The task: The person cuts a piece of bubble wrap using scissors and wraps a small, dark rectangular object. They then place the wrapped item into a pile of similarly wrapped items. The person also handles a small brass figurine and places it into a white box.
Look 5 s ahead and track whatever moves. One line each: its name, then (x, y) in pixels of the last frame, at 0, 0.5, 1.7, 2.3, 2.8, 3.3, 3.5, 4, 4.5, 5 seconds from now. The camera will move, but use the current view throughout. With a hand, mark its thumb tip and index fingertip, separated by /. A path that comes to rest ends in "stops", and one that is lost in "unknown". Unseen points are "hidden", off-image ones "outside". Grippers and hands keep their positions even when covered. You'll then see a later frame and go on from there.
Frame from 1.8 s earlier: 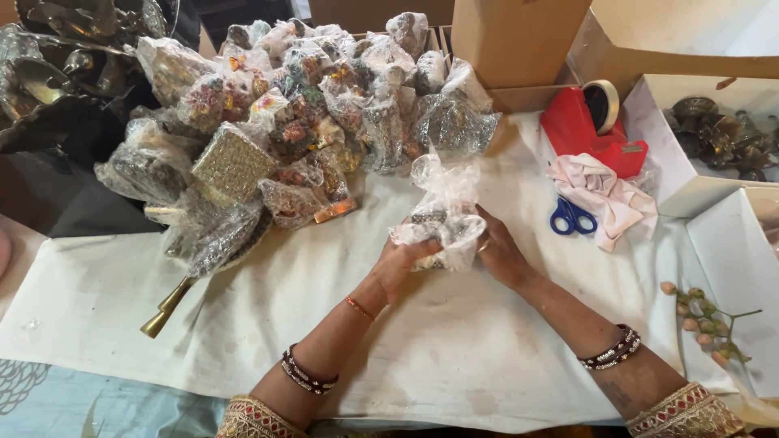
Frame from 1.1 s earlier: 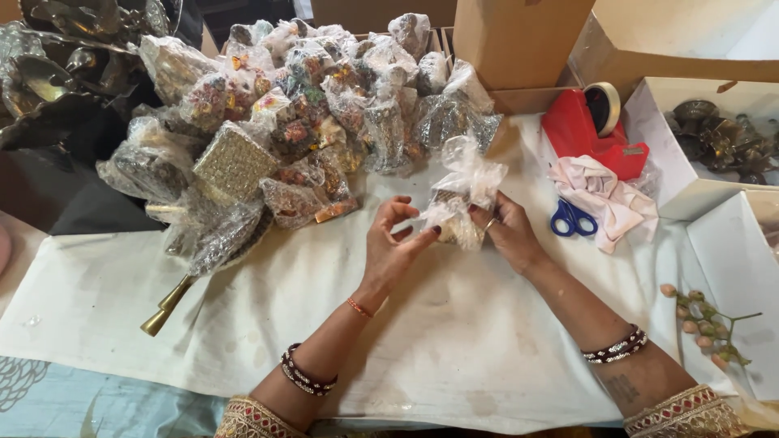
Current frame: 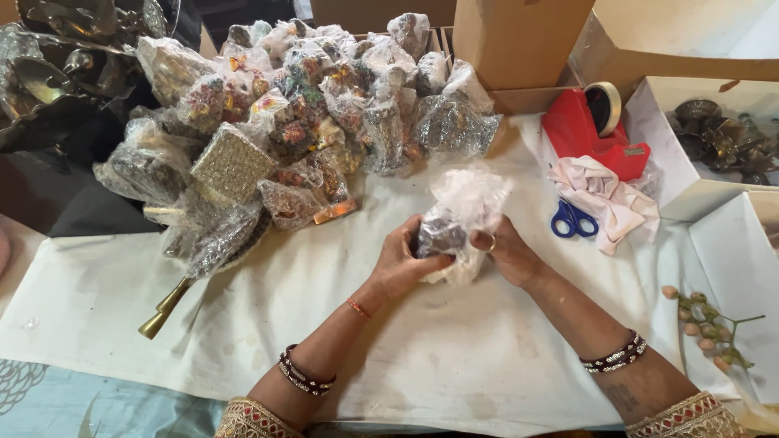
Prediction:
small dark rectangular box in bubble wrap: (448, 236) (439, 236) (427, 228) (426, 226) (428, 226) (443, 229) stops
left hand: (450, 257)/(445, 225) (445, 248)/(426, 210) (415, 234)/(432, 219) (431, 234)/(435, 220) (437, 237)/(410, 193) (440, 246)/(418, 199) (438, 249)/(417, 197) (441, 244)/(421, 200) (434, 236)/(425, 195) (436, 234)/(426, 214)
right hand: (467, 237)/(454, 206) (456, 238)/(448, 228) (446, 239)/(447, 231) (455, 248)/(448, 242) (448, 238)/(458, 203) (453, 232)/(451, 198) (451, 231)/(451, 200) (442, 256)/(448, 196) (444, 247)/(452, 195) (441, 240)/(456, 194)

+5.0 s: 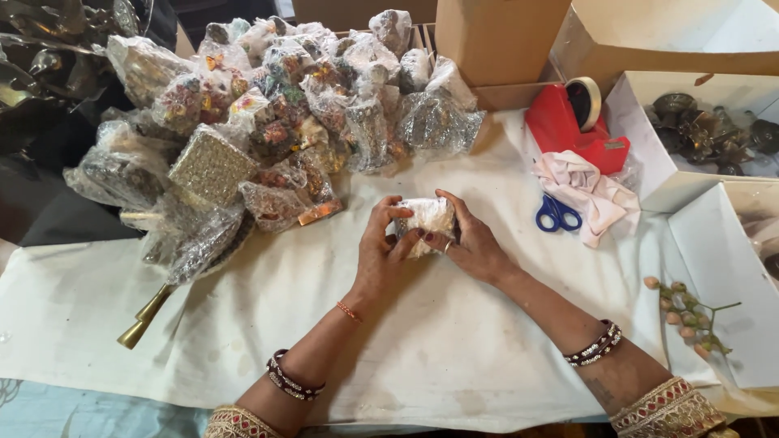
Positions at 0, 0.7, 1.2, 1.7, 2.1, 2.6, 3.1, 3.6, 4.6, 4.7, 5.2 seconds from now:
left hand: (420, 233)/(410, 213) (429, 241)/(425, 215) (418, 233)/(424, 217) (431, 249)/(426, 212) (425, 248)/(430, 219) (431, 246)/(431, 224) (422, 242)/(418, 222) (426, 240)/(414, 207) (426, 239)/(429, 228) stops
right hand: (425, 239)/(439, 192) (433, 224)/(452, 201) (432, 237)/(441, 190) (434, 229)/(436, 205) (441, 234)/(437, 209) (441, 234)/(432, 214) (438, 232)/(436, 217) (440, 230)/(432, 219) (447, 223)/(436, 216) stops

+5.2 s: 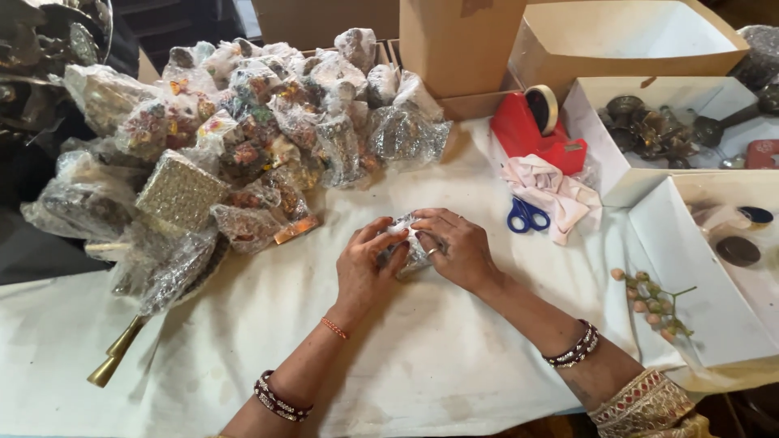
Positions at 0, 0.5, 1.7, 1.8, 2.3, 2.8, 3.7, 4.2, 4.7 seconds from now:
strip of clear tape: hidden hidden (569, 124) (576, 131) (576, 165) (582, 176) (406, 231) (409, 233) (412, 237)
left hand: (404, 250)/(405, 236) (406, 253)/(407, 240) (404, 253)/(405, 241) (403, 253)/(404, 240) (403, 252)/(404, 239) (403, 251)/(404, 238) (401, 251)/(389, 234) (403, 256)/(402, 237) (402, 256)/(401, 239)
right hand: (421, 234)/(415, 225) (513, 160)/(512, 156) (583, 127)/(582, 133) (585, 136)/(585, 144) (573, 169)/(575, 177) (586, 165)/(590, 169) (407, 232)/(420, 240) (407, 237)/(419, 243) (409, 241)/(426, 250)

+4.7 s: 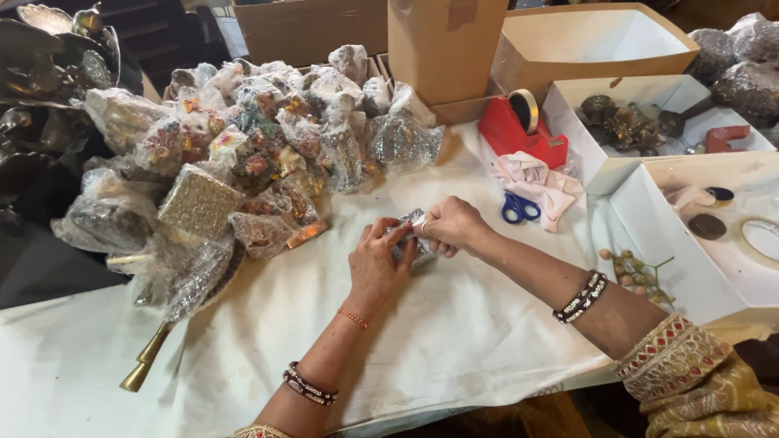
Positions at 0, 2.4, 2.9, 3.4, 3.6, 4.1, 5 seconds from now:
small dark rectangular box in bubble wrap: (416, 235) (439, 217) (441, 216) (440, 215) (436, 217) (415, 226) (390, 192)
left hand: (411, 243)/(409, 227) (429, 221)/(427, 207) (432, 222)/(429, 207) (429, 222)/(427, 207) (423, 225)/(421, 209) (416, 234)/(411, 215) (393, 209)/(382, 193)
right hand: (415, 230)/(431, 238) (463, 306)/(462, 294) (499, 308)/(501, 294) (515, 303)/(528, 261) (468, 298)/(483, 256) (413, 212)/(409, 201) (455, 187)/(445, 176)

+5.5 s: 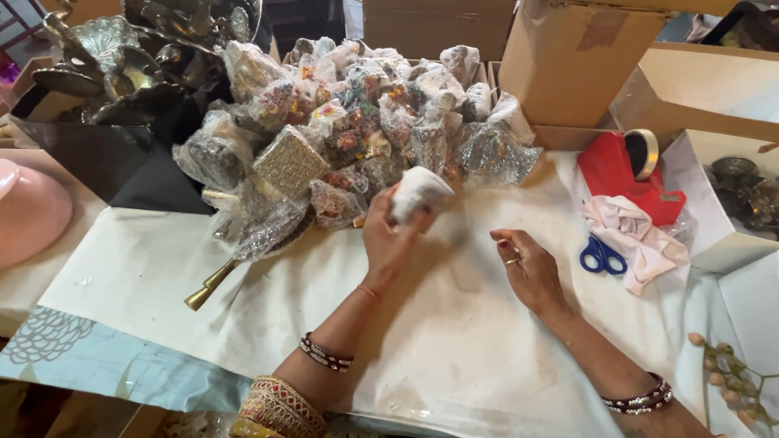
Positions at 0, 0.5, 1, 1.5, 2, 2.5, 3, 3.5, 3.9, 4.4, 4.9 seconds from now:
small dark rectangular box in bubble wrap: (420, 196) (443, 202) (375, 105) (303, 106) (309, 108) (309, 108) (309, 107) (246, 56) (262, 105) (255, 109) (269, 126)
left hand: (411, 206)/(403, 187) (445, 228)/(434, 190) (388, 142)/(365, 98) (327, 138)/(297, 78) (483, 267)/(482, 232) (467, 242)/(465, 210) (328, 133)/(308, 86) (224, 59)/(220, 56) (226, 99)/(228, 104) (261, 110)/(219, 90) (485, 253)/(490, 228)
right hand: (501, 241)/(496, 234) (495, 246)/(493, 245) (489, 252)/(491, 253) (485, 255)/(489, 255) (491, 254)/(496, 251) (490, 255)/(496, 254) (488, 255)/(493, 257) (489, 255)/(493, 256) (488, 256)/(492, 256) (488, 256)/(492, 256) (494, 253)/(498, 253)

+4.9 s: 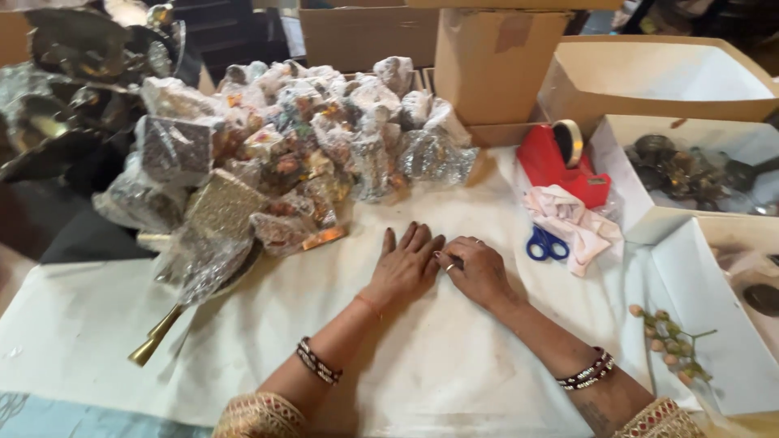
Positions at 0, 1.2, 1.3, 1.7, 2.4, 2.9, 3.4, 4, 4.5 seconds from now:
dark brass lamp stand: (655, 152) (655, 152) (657, 152) (678, 154) (651, 190) (683, 234) stops
dark brass lamp stand: hidden (769, 149) (769, 149) (769, 149) (769, 149) (769, 149) (769, 149) (773, 150) (754, 87)
right hand: (441, 257)/(445, 257) (650, 169)/(658, 151) (654, 181)/(657, 157) (684, 159)/(684, 158) (660, 170)/(650, 178) (739, 168)/(746, 159) (755, 188)/outside (758, 174)/(777, 166) (771, 97)/(762, 91)

